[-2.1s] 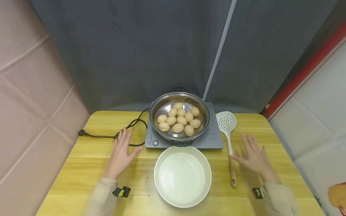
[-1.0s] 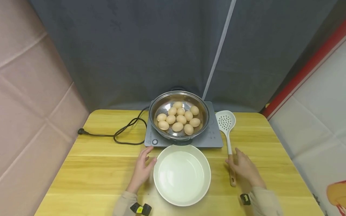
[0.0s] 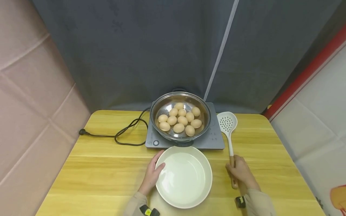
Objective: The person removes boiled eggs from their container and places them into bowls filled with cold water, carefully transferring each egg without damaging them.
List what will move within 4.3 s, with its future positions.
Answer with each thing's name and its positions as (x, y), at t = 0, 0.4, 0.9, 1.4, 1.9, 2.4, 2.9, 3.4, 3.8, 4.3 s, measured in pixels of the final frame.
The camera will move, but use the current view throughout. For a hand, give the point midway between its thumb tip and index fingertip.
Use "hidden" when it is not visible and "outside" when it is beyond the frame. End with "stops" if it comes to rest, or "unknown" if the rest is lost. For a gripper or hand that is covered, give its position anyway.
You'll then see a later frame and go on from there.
white slotted spoon with wooden handle: (230, 142) (230, 141) (230, 141) (230, 142) (230, 142) (231, 143) (239, 137) (236, 126) (214, 120) (196, 121)
right hand: (229, 166) (233, 164) (231, 163) (231, 165) (231, 165) (234, 161) (242, 157) (242, 149) (228, 143) (216, 142)

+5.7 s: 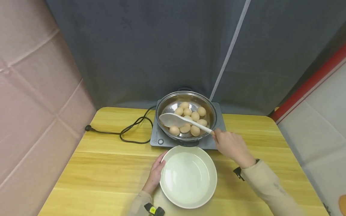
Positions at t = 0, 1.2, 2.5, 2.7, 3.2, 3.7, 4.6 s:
white slotted spoon with wooden handle: (195, 124) (202, 130) (203, 129) (205, 129) (206, 135) (209, 148) (210, 171)
brown egg: (174, 130) (173, 132) (176, 126) (177, 125) (175, 132) (174, 150) (177, 178)
right hand: (217, 138) (223, 140) (226, 138) (229, 139) (234, 146) (240, 160) (240, 181)

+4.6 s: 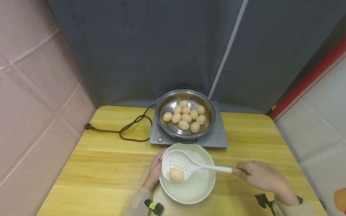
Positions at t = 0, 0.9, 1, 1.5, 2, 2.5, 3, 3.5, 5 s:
white slotted spoon with wooden handle: (209, 167) (208, 165) (208, 165) (208, 159) (210, 148) (211, 119) (211, 117) (210, 118) (207, 127)
brown egg: (176, 175) (178, 191) stops
right hand: (237, 176) (236, 174) (235, 173) (237, 169) (240, 158) (234, 134) (232, 132) (231, 132) (231, 137)

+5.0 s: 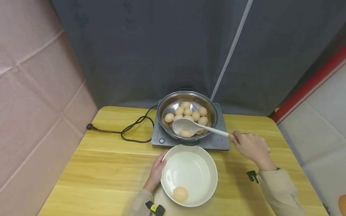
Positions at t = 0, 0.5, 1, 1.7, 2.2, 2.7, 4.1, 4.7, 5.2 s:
white slotted spoon with wooden handle: (209, 129) (208, 131) (208, 131) (209, 131) (209, 132) (214, 132) (212, 172) (211, 172) (210, 165)
brown egg: (185, 133) (183, 133) (183, 132) (182, 132) (182, 131) (185, 129) (179, 177) (182, 182) (184, 181)
right hand: (233, 140) (234, 141) (234, 142) (233, 141) (233, 141) (239, 143) (241, 185) (239, 185) (238, 178)

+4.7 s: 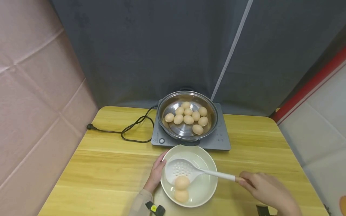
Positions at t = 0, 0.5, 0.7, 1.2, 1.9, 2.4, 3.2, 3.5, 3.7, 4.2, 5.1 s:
white slotted spoon with wooden handle: (211, 173) (211, 166) (211, 163) (215, 150) (224, 120) (220, 119) (218, 122) (218, 123) (217, 124) (214, 129) (211, 131)
brown egg: (182, 182) (184, 182) (185, 180) (189, 165) stops
brown egg: (197, 129) (197, 129) (197, 129) (197, 129) (197, 129) (197, 129) (196, 131) (195, 132) (193, 133) (189, 134) (184, 133)
right hand: (239, 185) (239, 179) (238, 176) (246, 165) (250, 135) (244, 129) (243, 132) (243, 134) (243, 135) (239, 138) (235, 138)

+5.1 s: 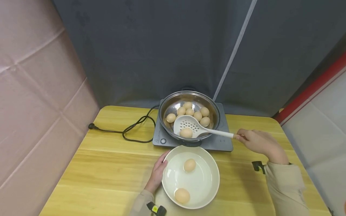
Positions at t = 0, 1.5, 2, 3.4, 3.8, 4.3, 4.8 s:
white slotted spoon with wooden handle: (214, 131) (217, 131) (219, 131) (215, 172) (213, 174) (212, 171) (212, 165)
brown egg: (186, 133) (188, 131) (189, 130) (181, 175) (181, 182) (182, 181) (184, 181)
right hand: (237, 139) (242, 141) (245, 141) (243, 185) (240, 186) (238, 183) (239, 177)

